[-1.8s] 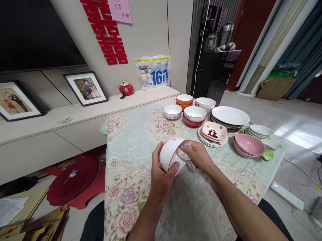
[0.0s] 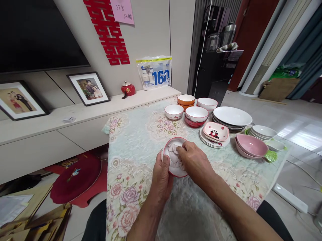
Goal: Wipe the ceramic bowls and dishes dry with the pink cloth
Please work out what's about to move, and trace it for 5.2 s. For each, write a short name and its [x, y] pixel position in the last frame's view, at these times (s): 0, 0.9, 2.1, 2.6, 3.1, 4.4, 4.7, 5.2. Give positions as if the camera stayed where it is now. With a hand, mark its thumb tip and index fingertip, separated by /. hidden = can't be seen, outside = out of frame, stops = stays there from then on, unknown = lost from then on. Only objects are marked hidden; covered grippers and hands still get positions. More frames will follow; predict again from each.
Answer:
white bowl with red rim and floral print: [177, 157] [174, 154] [179, 158] [173, 155] [185, 166] [174, 159] [175, 157] [191, 157]
pink cloth: [175, 155] [174, 169] [183, 148] [180, 155] [183, 145] [185, 143] [179, 147] [191, 148]
left hand: [166, 153]/[171, 146] [167, 154]/[165, 145] [167, 153]/[172, 145] [170, 157]/[161, 144] [182, 162]/[177, 146] [172, 158]/[164, 145] [167, 153]/[166, 143] [196, 184]/[191, 162]
right hand: [184, 154]/[178, 155] [175, 165]/[173, 170] [187, 140]/[184, 137] [181, 149]/[179, 149] [188, 146]/[182, 140] [182, 145]/[180, 143] [182, 146]/[179, 144] [195, 146]/[193, 145]

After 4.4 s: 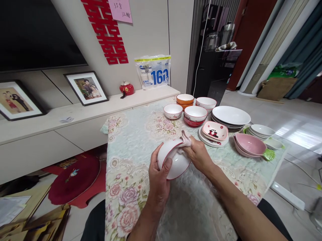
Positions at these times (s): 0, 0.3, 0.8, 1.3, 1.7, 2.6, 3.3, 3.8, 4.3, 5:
white bowl with red rim and floral print: [173, 159] [174, 157] [191, 156] [183, 154] [184, 157] [179, 155] [176, 152] [181, 161] [186, 162] [178, 166]
pink cloth: [184, 142] [179, 147] [190, 147] [189, 139] [189, 135] [185, 137] [187, 138] [180, 145] [176, 151] [170, 158]
left hand: [171, 158]/[163, 145] [166, 152]/[165, 143] [195, 183]/[191, 162] [185, 170]/[188, 170] [182, 163]/[180, 162] [174, 158]/[174, 152] [171, 157]/[172, 154] [179, 164]/[178, 164] [171, 162]/[176, 159] [180, 165]/[175, 164]
right hand: [181, 144]/[179, 143] [181, 146]/[178, 144] [194, 146]/[193, 145] [193, 135]/[187, 133] [190, 138]/[186, 130] [188, 135]/[181, 135] [189, 137]/[183, 136] [185, 145]/[175, 142] unknown

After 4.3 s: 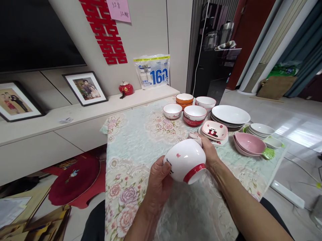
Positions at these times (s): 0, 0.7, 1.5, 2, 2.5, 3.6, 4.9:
white bowl with red rim and floral print: [185, 161] [177, 165] [172, 163] [167, 153] [172, 152] [183, 161] [179, 162]
pink cloth: [175, 150] [169, 158] [165, 151] [176, 143] hidden [189, 141] [178, 147]
left hand: [171, 162]/[175, 159] [179, 165]/[175, 164] [170, 159]/[168, 156] [162, 154]/[164, 150] [168, 156]/[167, 154] [178, 164]/[174, 165] [181, 167]/[175, 163]

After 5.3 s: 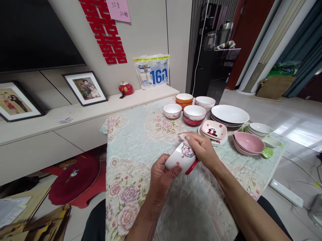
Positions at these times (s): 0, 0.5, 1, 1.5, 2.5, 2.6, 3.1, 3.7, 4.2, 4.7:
white bowl with red rim and floral print: [182, 159] [180, 155] [169, 151] [166, 150] [185, 162] [186, 161] [189, 167] [182, 166] [185, 163] [180, 159]
pink cloth: [184, 138] [187, 135] [174, 149] [180, 136] [185, 139] [191, 139] [188, 148] [176, 152] [185, 140] [187, 140]
left hand: [181, 165]/[175, 164] [177, 163]/[171, 160] [169, 156]/[166, 150] [167, 155]/[164, 146] [184, 169]/[177, 168] [182, 169]/[176, 166] [189, 172]/[182, 171] [188, 171]/[181, 170] [185, 169]/[177, 168] [179, 163]/[173, 161]
right hand: [185, 137]/[178, 139] [188, 133]/[180, 132] [178, 150]/[168, 143] [174, 157]/[161, 149] [188, 137]/[179, 137] [191, 133]/[184, 139] [188, 141]/[196, 152] [178, 148]/[171, 143] [187, 136]/[180, 140] [187, 139]/[185, 135]

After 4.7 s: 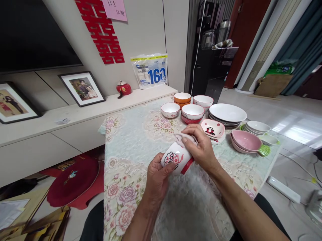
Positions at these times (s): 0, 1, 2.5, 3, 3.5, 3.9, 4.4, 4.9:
white bowl with red rim and floral print: [178, 158] [164, 149] [177, 158] [174, 161] [182, 158] [187, 163] [184, 161] [181, 159]
pink cloth: [184, 139] [175, 147] [190, 152] [183, 167] [199, 148] [204, 157] [201, 155] [198, 154]
left hand: [176, 163]/[170, 161] [155, 150]/[154, 144] [178, 164]/[172, 163] [179, 164]/[174, 163] [174, 163]/[170, 157] [182, 167]/[177, 167] [184, 170]/[178, 177] [178, 166]/[171, 165]
right hand: [184, 138]/[182, 134] [177, 143]/[176, 142] [183, 135]/[176, 135] [173, 148]/[171, 152] [191, 129]/[188, 140] [188, 135]/[198, 145] [167, 156]/[174, 161] [188, 131]/[186, 142]

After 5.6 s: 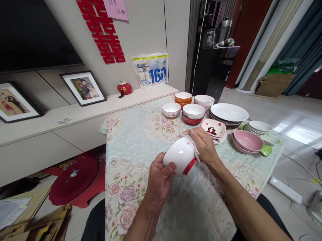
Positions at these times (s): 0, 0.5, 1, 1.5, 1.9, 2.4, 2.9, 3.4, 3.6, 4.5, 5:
white bowl with red rim and floral print: [180, 156] [171, 159] [181, 157] [186, 164] [183, 161] [179, 158] [179, 161] [173, 153] [171, 153] [168, 151] [168, 150]
pink cloth: [194, 147] [168, 149] [203, 153] [202, 156] [199, 155] [196, 153] [191, 157] [188, 157] [173, 139] [174, 148] [178, 147]
left hand: [177, 162]/[171, 160] [176, 161]/[172, 157] [172, 165]/[170, 156] [182, 169]/[176, 168] [182, 166]/[176, 170] [177, 163]/[171, 161] [178, 165]/[173, 164] [166, 155]/[166, 146] [167, 154]/[168, 145] [158, 150]/[161, 142] [160, 151]/[161, 142]
right hand: [191, 130]/[186, 134] [172, 150]/[166, 147] [189, 130]/[192, 142] [187, 136]/[199, 146] [168, 156]/[170, 161] [187, 133]/[186, 141] [182, 138]/[177, 143] [185, 136]/[179, 133] [176, 146]/[172, 135] [177, 146]/[175, 149] [182, 147]/[179, 149]

